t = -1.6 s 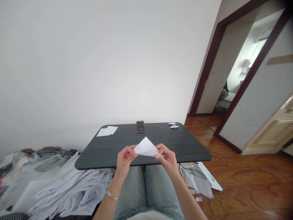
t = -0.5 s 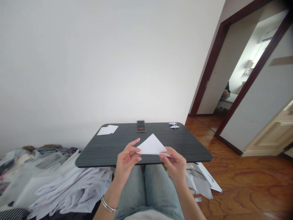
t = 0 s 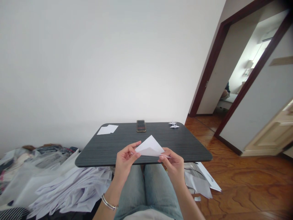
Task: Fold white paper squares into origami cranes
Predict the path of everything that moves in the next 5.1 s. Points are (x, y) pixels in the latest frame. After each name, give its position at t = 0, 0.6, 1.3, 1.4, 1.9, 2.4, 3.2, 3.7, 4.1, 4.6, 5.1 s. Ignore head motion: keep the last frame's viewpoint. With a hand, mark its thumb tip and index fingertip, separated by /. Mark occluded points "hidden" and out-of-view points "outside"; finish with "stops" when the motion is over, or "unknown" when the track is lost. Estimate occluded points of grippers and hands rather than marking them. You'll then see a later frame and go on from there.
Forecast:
white paper folded into a triangle: (150, 147) (149, 148) (151, 150) (151, 149) (152, 149) (152, 151) (152, 153) (153, 155) stops
left hand: (141, 152)/(135, 157) (141, 151)/(135, 158) (144, 151)/(140, 156) (143, 151)/(139, 158) (144, 151)/(137, 156) (145, 153)/(141, 147) (146, 154)/(144, 149) stops
right hand: (159, 155)/(159, 160) (161, 155)/(161, 159) (160, 154)/(162, 160) (160, 154)/(162, 159) (161, 154)/(164, 149) (160, 152)/(159, 154) (161, 151)/(161, 155) (162, 153)/(162, 156) stops

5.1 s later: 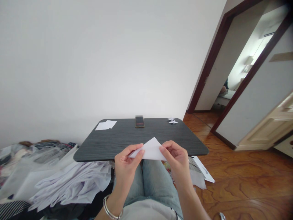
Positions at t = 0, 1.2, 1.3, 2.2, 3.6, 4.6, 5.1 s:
left hand: (143, 150)/(143, 146) (144, 149)/(138, 140) (145, 149)/(139, 142) (138, 146)/(136, 147) (137, 147)/(136, 146) (137, 147)/(135, 149) (132, 143)/(134, 146)

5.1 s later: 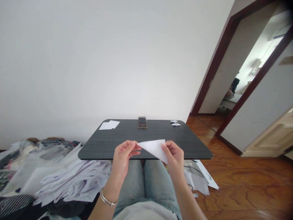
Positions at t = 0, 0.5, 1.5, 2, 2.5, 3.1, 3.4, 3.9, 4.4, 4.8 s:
white paper folded into a triangle: (156, 149) (155, 148) (155, 148) (153, 149) (153, 148) (151, 149) (148, 153) (148, 148) (149, 147) (148, 145)
left hand: (136, 142)/(137, 145) (140, 144)/(139, 146) (138, 144)/(139, 146) (148, 146)/(147, 144) (147, 145)/(145, 144) (144, 149)/(144, 148) (148, 151)/(146, 159) (142, 147)/(142, 154) (142, 147)/(143, 152) (143, 147)/(144, 149)
right hand: (162, 144)/(162, 149) (162, 144)/(162, 149) (163, 145)/(163, 150) (161, 146)/(161, 151) (160, 145)/(160, 149) (157, 146)/(157, 151) (151, 149)/(150, 153) (155, 146)/(155, 148) (157, 144)/(157, 143) (161, 140)/(159, 144)

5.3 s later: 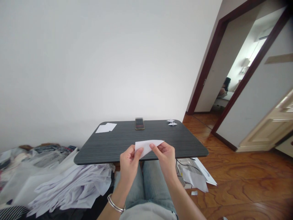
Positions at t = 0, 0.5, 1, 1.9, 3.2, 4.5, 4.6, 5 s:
right hand: (151, 144)/(150, 144) (154, 141)/(152, 145) (155, 141)/(152, 145) (154, 140)/(154, 141) (161, 139)/(152, 141) (156, 140)/(155, 142) (156, 140)/(155, 142) (153, 141)/(155, 146)

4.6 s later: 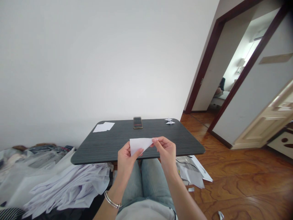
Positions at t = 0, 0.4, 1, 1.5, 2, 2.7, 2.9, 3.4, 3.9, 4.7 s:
white paper folded into a triangle: (139, 145) (139, 144) (143, 141) (142, 143) (141, 143) (140, 142) (140, 142) (139, 142) stops
left hand: (144, 148)/(140, 142) (144, 150)/(140, 143) (143, 150)/(141, 144) (145, 149)/(141, 144) (144, 149)/(139, 144) (143, 148)/(138, 143) (144, 148)/(139, 144) (142, 148)/(138, 144) (142, 148)/(138, 144) (134, 142)/(127, 136)
right hand: (153, 139)/(152, 141) (150, 141)/(152, 145) (156, 137)/(157, 141) (148, 142)/(149, 144) (153, 140)/(153, 143) (155, 137)/(154, 144) (157, 136)/(154, 143) (154, 139)/(154, 142) (156, 137)/(155, 141) (149, 146)/(150, 152)

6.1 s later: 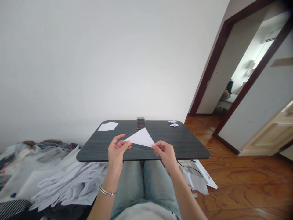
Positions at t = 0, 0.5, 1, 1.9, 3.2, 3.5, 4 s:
white paper folded into a triangle: (142, 138) (147, 141) (149, 142) (143, 141) (139, 139) (142, 138) (142, 137)
left hand: (131, 141)/(125, 135) (133, 142)/(130, 139) (135, 143)/(132, 140) (143, 146)/(136, 139) (139, 144)/(134, 139) (130, 141)/(124, 135) (131, 141)/(127, 136)

